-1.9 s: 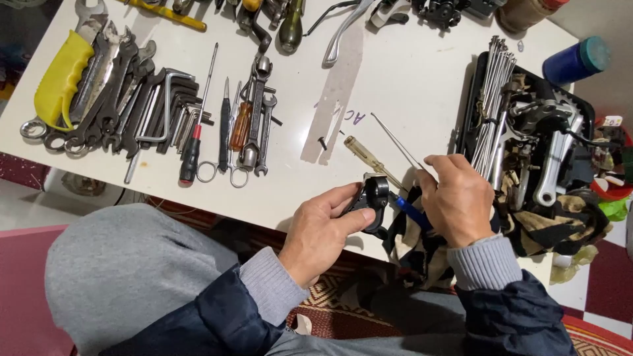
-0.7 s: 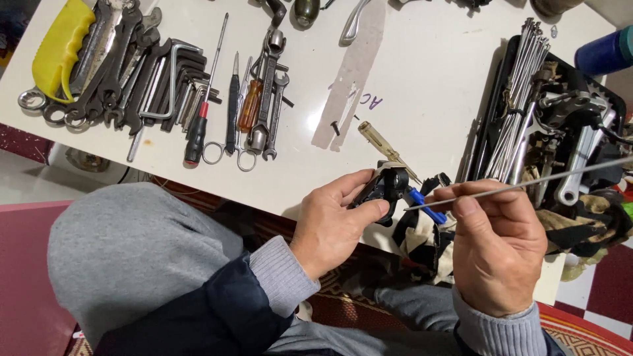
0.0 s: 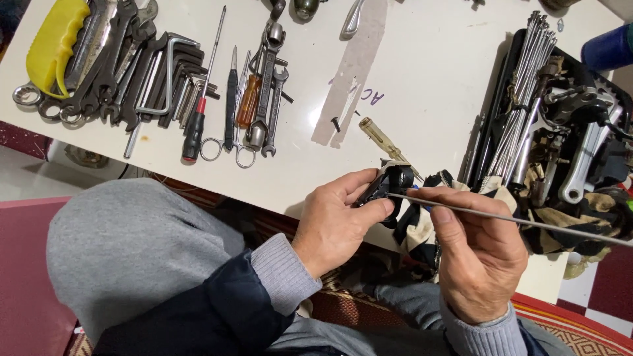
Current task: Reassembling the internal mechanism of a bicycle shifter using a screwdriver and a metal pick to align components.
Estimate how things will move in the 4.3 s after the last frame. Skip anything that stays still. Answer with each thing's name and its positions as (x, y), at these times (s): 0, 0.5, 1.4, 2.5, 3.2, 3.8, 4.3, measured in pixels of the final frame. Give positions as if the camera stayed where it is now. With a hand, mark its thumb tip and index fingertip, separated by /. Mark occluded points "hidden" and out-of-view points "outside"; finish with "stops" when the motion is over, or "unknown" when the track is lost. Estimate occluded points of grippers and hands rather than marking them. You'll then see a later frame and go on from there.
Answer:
long thin metal spoke pick: (514, 220) (511, 223) (507, 238) (493, 263) (481, 257) (480, 273) (476, 274)
left hand: (390, 204)/(383, 172) (390, 204)/(382, 172) (387, 204)/(389, 174) (386, 204)/(387, 176) (379, 201)/(381, 174) (376, 196)/(378, 172) (378, 196)/(383, 172)
right hand: (437, 211)/(444, 197) (432, 208)/(439, 198) (430, 215)/(439, 208) (422, 223)/(429, 218) (418, 222)/(425, 216) (418, 228)/(426, 225) (412, 228)/(419, 221)

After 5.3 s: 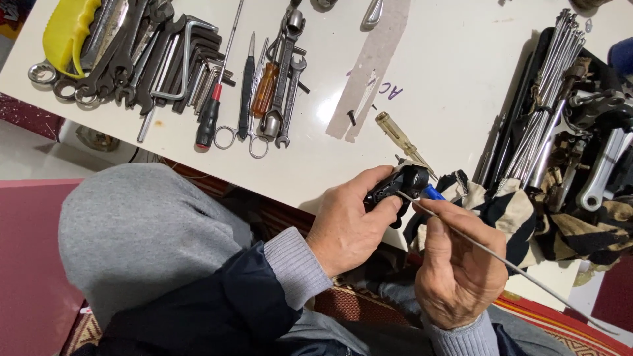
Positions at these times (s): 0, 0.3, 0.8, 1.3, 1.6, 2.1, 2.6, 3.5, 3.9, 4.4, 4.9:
black bicycle shifter: (398, 187) (403, 189) (420, 213) (420, 211) (419, 211) (418, 213) (418, 215) (407, 202) stops
long thin metal spoke pick: (506, 262) (519, 264) (495, 176) (503, 177) (506, 176) (506, 178) (502, 175) (535, 247) (522, 264) (523, 258) (519, 272)
left hand: (396, 196)/(396, 169) (400, 196)/(402, 169) (420, 221)/(420, 197) (415, 217)/(405, 194) (413, 214)/(410, 198) (414, 218)/(410, 202) (409, 211)/(407, 204) (398, 198)/(393, 191) stops
right hand: (435, 220)/(445, 209) (450, 226)/(466, 223) (462, 199)/(435, 182) (458, 204)/(437, 185) (455, 206)/(437, 190) (450, 205)/(441, 191) (454, 201)/(441, 192) (509, 237)/(498, 217) (459, 227)/(463, 215) (460, 223)/(463, 219) (452, 228)/(455, 227)

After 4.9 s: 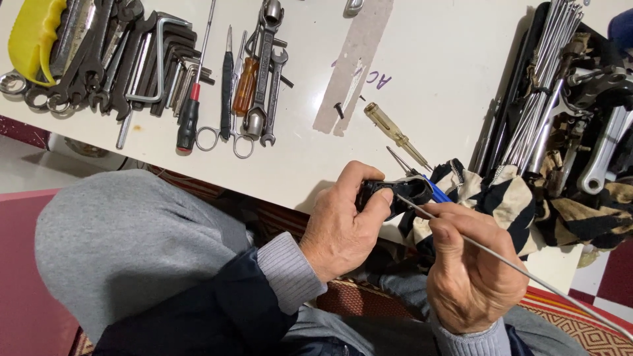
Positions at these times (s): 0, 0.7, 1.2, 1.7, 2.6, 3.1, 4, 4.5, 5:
black bicycle shifter: (396, 194) (392, 199) (391, 200) (391, 196) (398, 205) (396, 206) (390, 199) (391, 197) (379, 195)
long thin metal spoke pick: (512, 265) (499, 271) (492, 268) (502, 270) (517, 232) (508, 271) (463, 276) (472, 285) (527, 258)
left hand: (387, 192)/(382, 183) (383, 194)/(376, 188) (383, 196)/(375, 190) (382, 193)/(376, 181) (388, 200)/(388, 183) (386, 206)/(388, 191) (382, 203)/(380, 187) (384, 198)/(386, 186) (370, 185)/(385, 184)
right hand: (442, 221)/(445, 220) (429, 225)/(434, 224) (426, 227)/(435, 225) (434, 226)/(437, 221) (436, 211)/(446, 213) (425, 227)/(438, 228) (407, 232)/(423, 235) (430, 244)/(446, 250) (477, 228)/(487, 231)

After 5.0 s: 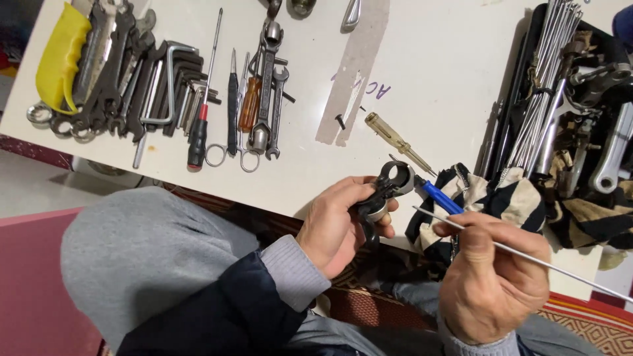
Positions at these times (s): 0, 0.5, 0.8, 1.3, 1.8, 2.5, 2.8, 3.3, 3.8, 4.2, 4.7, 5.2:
black bicycle shifter: (379, 199) (383, 200) (384, 201) (389, 198) (396, 194) (402, 204) (401, 208) (400, 217) (379, 191) (372, 192) stops
long thin metal spoke pick: (524, 256) (521, 270) (522, 270) (540, 237) (550, 208) (478, 168) (484, 171) (469, 176) (483, 136) (450, 132) (445, 140) (445, 140)
translucent yellowish tester screwdriver: (398, 141) (398, 141) (398, 141) (398, 141) (398, 141) (398, 141) (398, 141) (398, 141) (398, 141) (398, 141) (389, 137) (411, 128)
left hand: (369, 190)/(385, 188) (379, 187)/(391, 198) (381, 190)/(392, 199) (380, 188)/(385, 186) (394, 201)/(387, 177) (398, 214)/(396, 190) (397, 218)/(396, 192) (399, 232)/(401, 188) (384, 202)/(368, 154) (377, 205)/(362, 158) (374, 202)/(363, 154) (369, 203)/(363, 154)
right hand: (474, 228)/(484, 231) (441, 224)/(449, 221) (441, 224)/(451, 220) (499, 212)/(500, 213) (496, 201)/(486, 205) (436, 199)/(430, 174) (433, 204)/(436, 176) (420, 208)/(419, 184) (479, 169)/(475, 150) (460, 153)/(456, 130) (409, 135)/(415, 134) (413, 142)/(422, 136)

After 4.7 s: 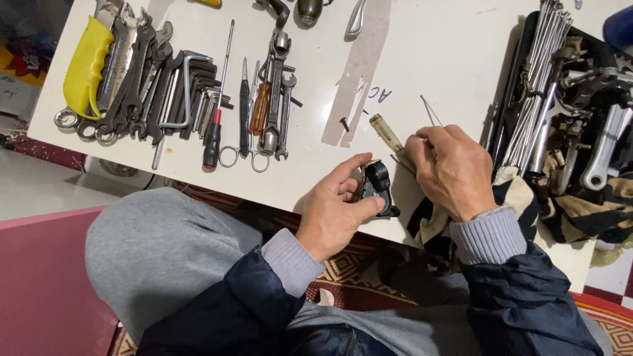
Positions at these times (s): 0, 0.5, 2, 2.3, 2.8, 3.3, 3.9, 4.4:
translucent yellowish tester screwdriver: (393, 141) (413, 132) (425, 228) (436, 221) (432, 222) (425, 231) (429, 223) (432, 217)
right hand: (412, 140)/(417, 138) (415, 146)/(424, 140) (403, 217)/(416, 203) (408, 205)/(421, 195) (406, 211)/(422, 201) (400, 218)/(413, 208) (403, 212)/(417, 203) (410, 208)/(425, 200)

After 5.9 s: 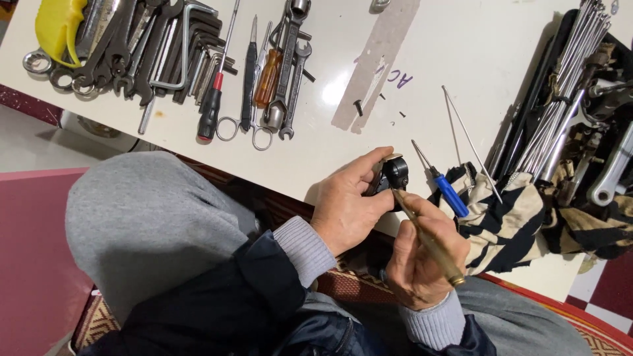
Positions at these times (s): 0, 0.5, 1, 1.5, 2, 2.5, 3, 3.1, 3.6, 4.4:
translucent yellowish tester screwdriver: (429, 240) (414, 245) (411, 243) (393, 247) (404, 244) (442, 225) (411, 243) (431, 238) (446, 225) (449, 228)
right hand: (410, 223)/(421, 214) (399, 236)/(409, 223) (391, 238)/(403, 223) (386, 231)/(386, 225) (388, 230)/(393, 220) (418, 214)/(429, 207) (389, 232)/(397, 220) (401, 229)/(413, 214) (421, 215)/(432, 204) (423, 214)/(440, 205)

